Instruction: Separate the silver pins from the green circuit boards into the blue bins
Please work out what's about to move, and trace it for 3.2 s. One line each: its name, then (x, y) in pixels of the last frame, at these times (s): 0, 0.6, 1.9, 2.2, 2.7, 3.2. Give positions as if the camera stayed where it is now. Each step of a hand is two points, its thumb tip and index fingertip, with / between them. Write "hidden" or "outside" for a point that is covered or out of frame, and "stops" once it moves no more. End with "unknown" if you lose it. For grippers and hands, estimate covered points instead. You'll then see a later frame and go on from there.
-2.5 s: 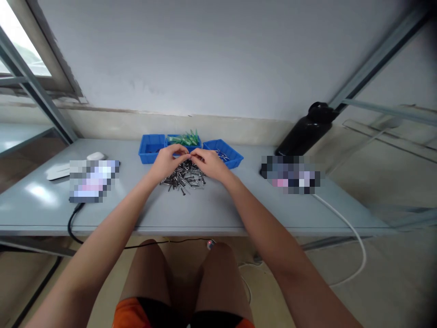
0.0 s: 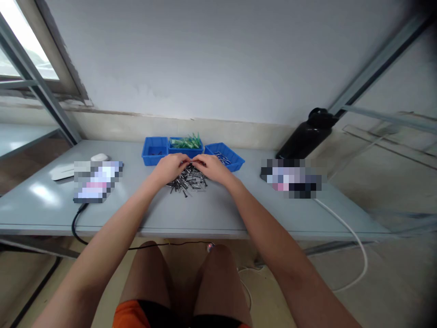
left hand: (186, 163)/(190, 163) (187, 156)/(188, 158) (188, 154)/(189, 154) (186, 153)/(187, 154) (190, 156)/(191, 154) (189, 162)/(190, 162)
right hand: (193, 163)/(190, 164) (195, 158)/(194, 161) (195, 156)/(192, 160) (197, 155)/(194, 159) (192, 158)/(190, 163) (194, 159)/(190, 162)

